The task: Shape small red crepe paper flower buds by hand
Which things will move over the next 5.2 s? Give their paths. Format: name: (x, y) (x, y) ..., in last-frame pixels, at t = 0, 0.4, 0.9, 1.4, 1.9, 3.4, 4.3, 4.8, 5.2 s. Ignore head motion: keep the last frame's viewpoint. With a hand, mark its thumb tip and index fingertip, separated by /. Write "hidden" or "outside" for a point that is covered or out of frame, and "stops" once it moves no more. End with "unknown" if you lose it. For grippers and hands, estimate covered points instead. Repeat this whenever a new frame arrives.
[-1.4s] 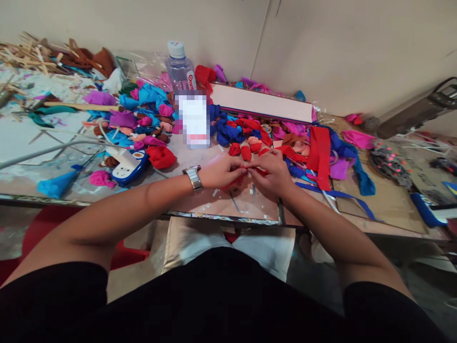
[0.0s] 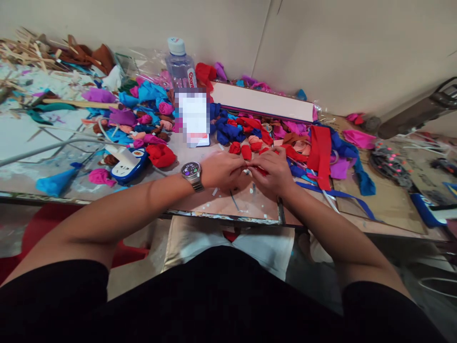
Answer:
red crepe paper piece: (253, 169) (255, 167) (255, 166) (255, 165) (256, 167) (256, 168) (242, 172) stops
left hand: (241, 168)/(241, 170) (241, 164)/(238, 168) (243, 165)/(239, 169) (243, 165)/(238, 167) (242, 168)/(241, 169) (246, 168)/(246, 169) (250, 171)/(249, 178) (251, 163)/(247, 177) (253, 168)/(244, 174)

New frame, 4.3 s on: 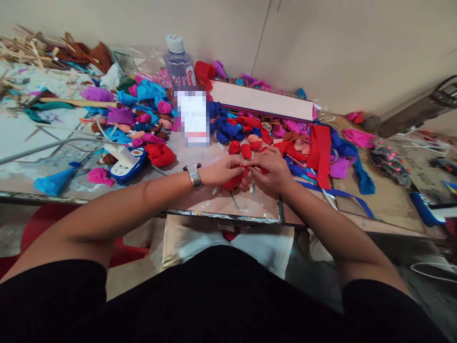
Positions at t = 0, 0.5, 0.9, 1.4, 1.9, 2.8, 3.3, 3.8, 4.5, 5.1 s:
red crepe paper piece: (242, 171) (240, 173) (242, 171) (252, 167) stops
left hand: (250, 170)/(249, 177) (251, 162)/(247, 176) (252, 167)/(244, 173) (247, 166)/(242, 170) (247, 165)/(244, 166) (247, 168)/(246, 168) (246, 167)/(246, 168) (246, 167)/(245, 167) (246, 170)/(247, 168) (247, 170)/(246, 172)

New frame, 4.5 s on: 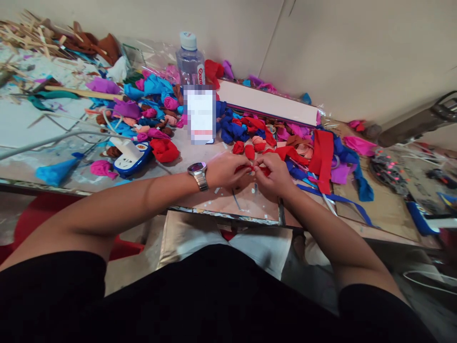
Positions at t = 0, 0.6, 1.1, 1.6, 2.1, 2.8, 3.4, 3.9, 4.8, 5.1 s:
red crepe paper piece: (259, 169) (258, 168) (253, 169) (248, 171) (252, 169) (257, 166) stops

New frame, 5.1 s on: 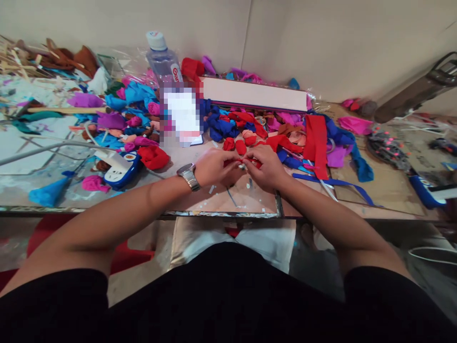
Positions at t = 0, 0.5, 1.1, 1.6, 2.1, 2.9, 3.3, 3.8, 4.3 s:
left hand: (240, 163)/(241, 163) (240, 162)/(238, 162) (241, 165)/(238, 169) (247, 160)/(241, 171) (243, 161)/(240, 165) (241, 165)/(241, 164) (241, 164)/(241, 163) (240, 166)/(240, 166) (250, 161)/(242, 170)

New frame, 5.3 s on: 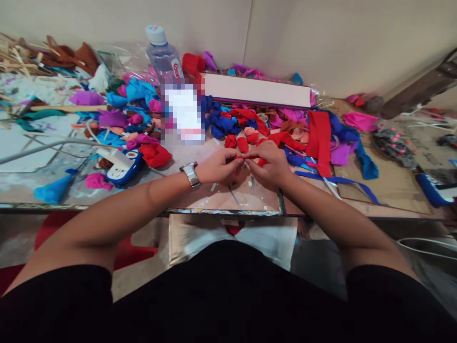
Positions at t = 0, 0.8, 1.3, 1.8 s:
left hand: (246, 161)/(240, 170) (247, 156)/(240, 168) (244, 159)/(242, 163) (243, 159)/(242, 161)

